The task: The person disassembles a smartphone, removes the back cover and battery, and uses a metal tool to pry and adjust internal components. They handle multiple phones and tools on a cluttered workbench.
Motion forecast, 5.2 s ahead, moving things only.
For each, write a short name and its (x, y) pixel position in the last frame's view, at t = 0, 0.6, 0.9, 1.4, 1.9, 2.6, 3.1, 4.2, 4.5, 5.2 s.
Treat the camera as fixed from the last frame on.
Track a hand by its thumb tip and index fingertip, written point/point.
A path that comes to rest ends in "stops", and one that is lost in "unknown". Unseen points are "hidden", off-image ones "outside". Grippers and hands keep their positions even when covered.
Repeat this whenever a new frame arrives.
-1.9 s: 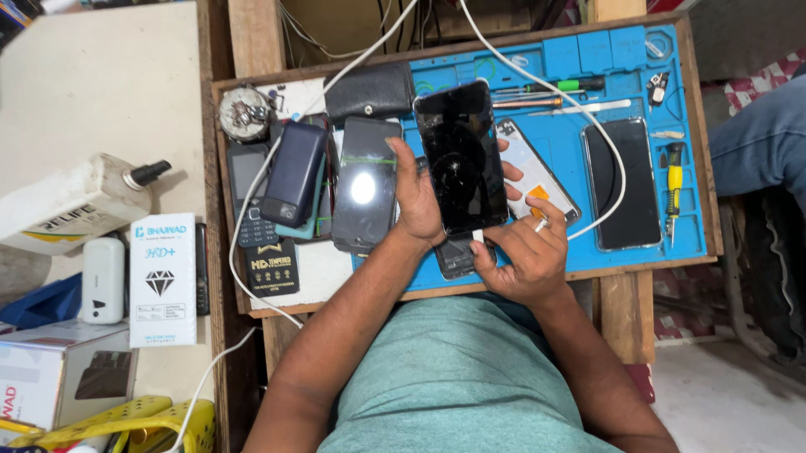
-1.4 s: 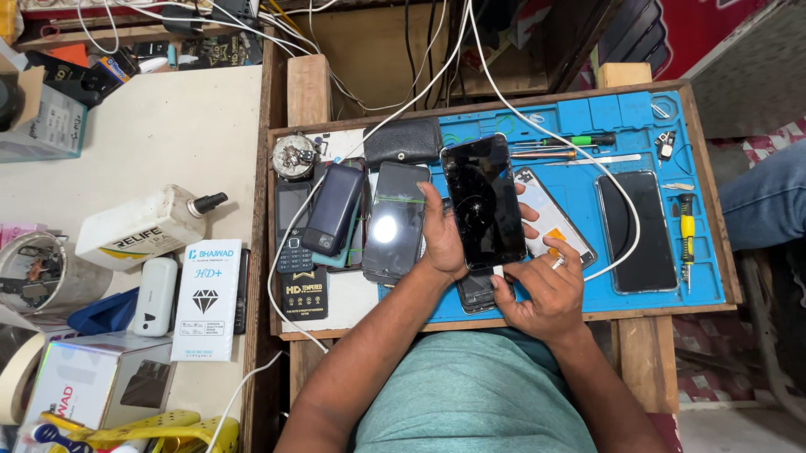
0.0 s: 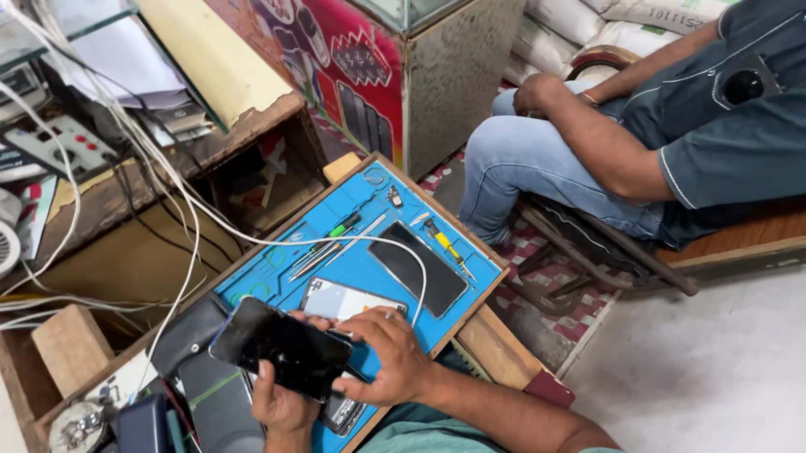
black smartphone with blue frame: (281, 349) (298, 340) (297, 336) (296, 337) (300, 340) (302, 341) (302, 340) (300, 340) (302, 339) (333, 329)
white charging cable: (393, 243) (382, 239) (379, 240) (363, 248) (364, 251) (369, 253) (371, 252) (365, 254) (368, 253) (361, 246)
left hand: (261, 364)/(298, 315) (299, 355)/(311, 305) (305, 352)/(300, 298) (253, 356)/(286, 293) (237, 341)/(296, 292) (237, 345)/(295, 298) (239, 347)/(292, 298) (236, 350)/(290, 298) (254, 340)/(297, 297) (304, 313)/(323, 295)
right hand: (337, 385)/(344, 329) (326, 400)/(328, 312) (330, 390)/(334, 311) (337, 379)/(336, 319) (345, 375)/(345, 327) (355, 357)/(346, 329) (356, 352)/(344, 322) (351, 352)/(341, 320) (352, 353)/(342, 322) (360, 361)/(350, 307)

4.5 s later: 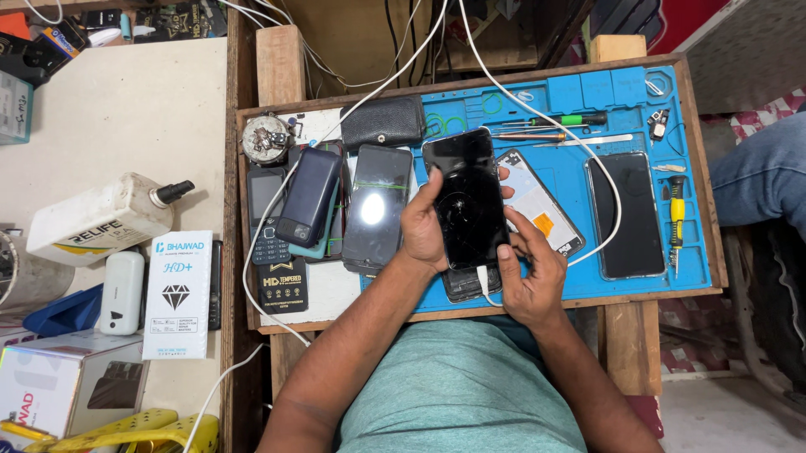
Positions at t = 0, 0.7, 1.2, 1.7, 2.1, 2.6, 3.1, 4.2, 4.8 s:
black smartphone with blue frame: (466, 198) (493, 210) (473, 196) (464, 202) (459, 209) (459, 213) (471, 216) (471, 230) (474, 230)
flat metal pry tool: (597, 140) (597, 140) (585, 136) (570, 136) (564, 139) (590, 134) (625, 127) (558, 256) (558, 258)
white charging cable: (601, 164) (591, 152) (572, 152) (549, 181) (551, 191) (551, 196) (554, 197) (558, 207) (558, 207)
left hand: (429, 167)/(488, 157) (480, 176)/(503, 172) (453, 150)/(491, 152) (446, 155)/(500, 148) (445, 169)/(489, 145) (451, 170)/(496, 156) (455, 181)/(498, 156) (465, 191)/(471, 193) (471, 194)/(474, 187)
right hand: (500, 244)/(511, 210) (498, 255)/(522, 201) (599, 146)/(594, 129) (600, 151)/(586, 138) (573, 143)/(585, 120) (577, 142)/(587, 135) (635, 158)/(629, 139) (507, 237)/(514, 224) (505, 236)/(514, 225)

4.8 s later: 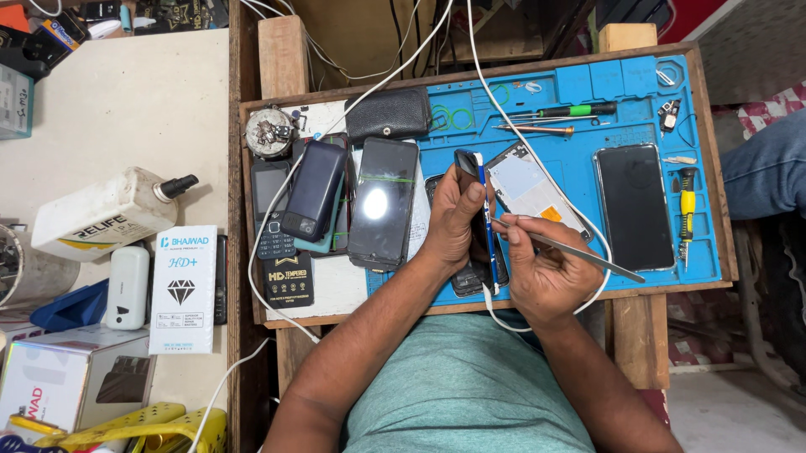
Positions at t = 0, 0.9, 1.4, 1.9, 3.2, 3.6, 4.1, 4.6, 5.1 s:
flat metal pry tool: (569, 250) (562, 254) (595, 250) (587, 261) (588, 236) (592, 224) stops
white charging cable: (567, 199) (567, 198) (560, 193) (584, 189) (556, 162) stops
left hand: (479, 186)/(481, 180) (478, 186)/(481, 174) (498, 201)/(492, 178) (490, 217)/(472, 185) (500, 202)/(485, 176) (504, 194)/(489, 171) (505, 196)/(490, 174) (505, 194)/(493, 173) (505, 193)/(498, 176)
right hand: (513, 229)/(523, 217) (505, 226)/(516, 220) (537, 223)/(549, 215) (524, 236)/(539, 226) (526, 218)/(537, 211) (528, 209)/(537, 201) stops

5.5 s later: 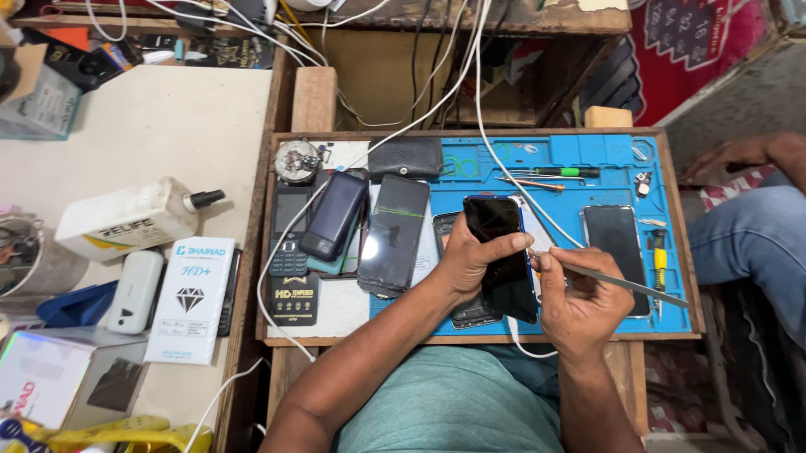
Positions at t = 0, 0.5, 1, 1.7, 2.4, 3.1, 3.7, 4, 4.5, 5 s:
black smartphone with blue frame: (501, 257) (510, 241) (505, 243) (493, 248) (506, 244) (505, 244) (494, 231) (490, 233) (503, 269) (481, 258)
flat metal pry tool: (609, 278) (620, 259) (614, 261) (588, 266) (607, 255) (608, 256) (560, 297) (555, 307) (585, 329) (576, 339)
white charging cable: (554, 224) (553, 216) (553, 220) (582, 239) (533, 201) (537, 203) (587, 234) (593, 232) (619, 227) (621, 224)
left hand: (525, 240)/(516, 224) (535, 227)/(525, 207) (528, 231)/(515, 205) (517, 236)/(502, 211) (532, 228)/(523, 212) (530, 228)/(523, 206) (490, 185)/(497, 181) (482, 190)/(483, 182) (472, 214)/(476, 220) (436, 203)/(440, 209)
right hand: (547, 258)/(557, 253) (558, 239)/(568, 234) (551, 242)/(562, 238) (532, 250)/(543, 245) (548, 242)/(558, 243) (548, 238)/(556, 238) (530, 254)/(534, 247) (521, 267)/(525, 263) (547, 284)/(549, 276) (530, 305)/(547, 280)

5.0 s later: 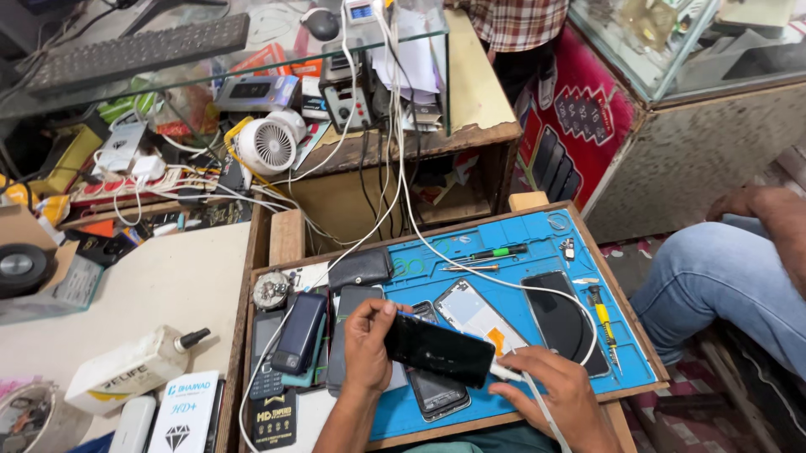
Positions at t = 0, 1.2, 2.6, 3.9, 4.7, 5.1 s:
black smartphone with blue frame: (440, 349) (413, 333) (413, 334) (414, 335) (419, 330) (417, 336)
flat metal pry tool: (545, 413) (488, 425) (484, 430) (519, 380) (524, 372) (471, 379)
phone display panel with orange flex cable: (481, 322) (481, 322) (481, 322) (481, 322) (472, 325) (417, 331)
white charging cable: (552, 291) (514, 286) (515, 294) (517, 292) (521, 289) (524, 291)
left hand: (391, 305)/(396, 310) (374, 323)/(424, 301) (352, 329)/(427, 306) (356, 323)/(426, 301) (391, 311)/(431, 295) (380, 312)/(433, 293)
right hand: (495, 386)/(504, 358) (452, 387)/(462, 372) (449, 393)/(458, 378) (483, 374)/(511, 324) (481, 366)/(503, 318) (430, 378)/(458, 323)

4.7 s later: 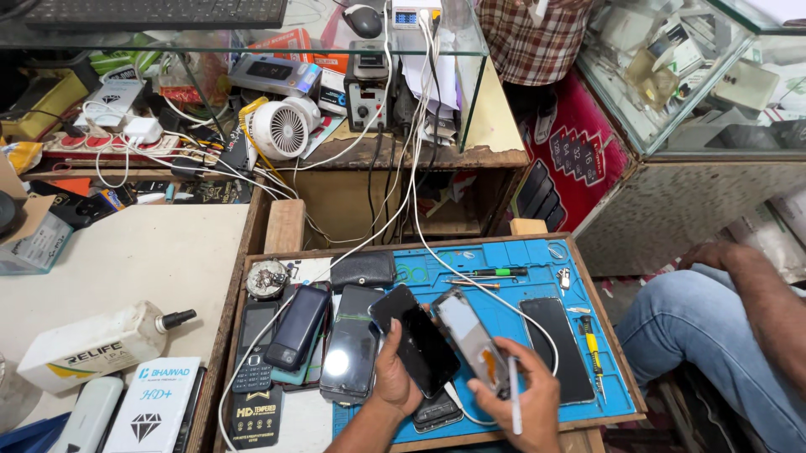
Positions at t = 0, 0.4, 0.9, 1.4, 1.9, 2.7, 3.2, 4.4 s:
black smartphone with blue frame: (414, 341) (412, 347) (425, 360) (432, 365) (435, 365) (436, 367) (443, 376) (443, 376)
flat metal pry tool: (514, 394) (463, 396) (496, 423) outside (476, 445) (476, 440) (471, 386) (469, 414)
phone display panel with orange flex cable: (476, 342) (422, 342) (428, 360) (431, 361) (432, 361) (431, 363) (441, 373) (441, 375)
white charging cable: (520, 313) (523, 315) (492, 326) (486, 335) stops
left hand: (390, 318)/(428, 308) (379, 319)/(431, 306) (397, 330)/(451, 319) (410, 331)/(457, 333) (415, 334)/(463, 332) (413, 337)/(461, 335) (422, 344)/(452, 348) (422, 340)/(453, 346)
right hand: (472, 384)/(497, 339) (422, 390)/(454, 339) (475, 406)/(482, 388) (432, 437)/(427, 426) (425, 430)/(425, 426) (423, 420)/(428, 420) (436, 381)/(441, 378) (428, 408)/(435, 407)

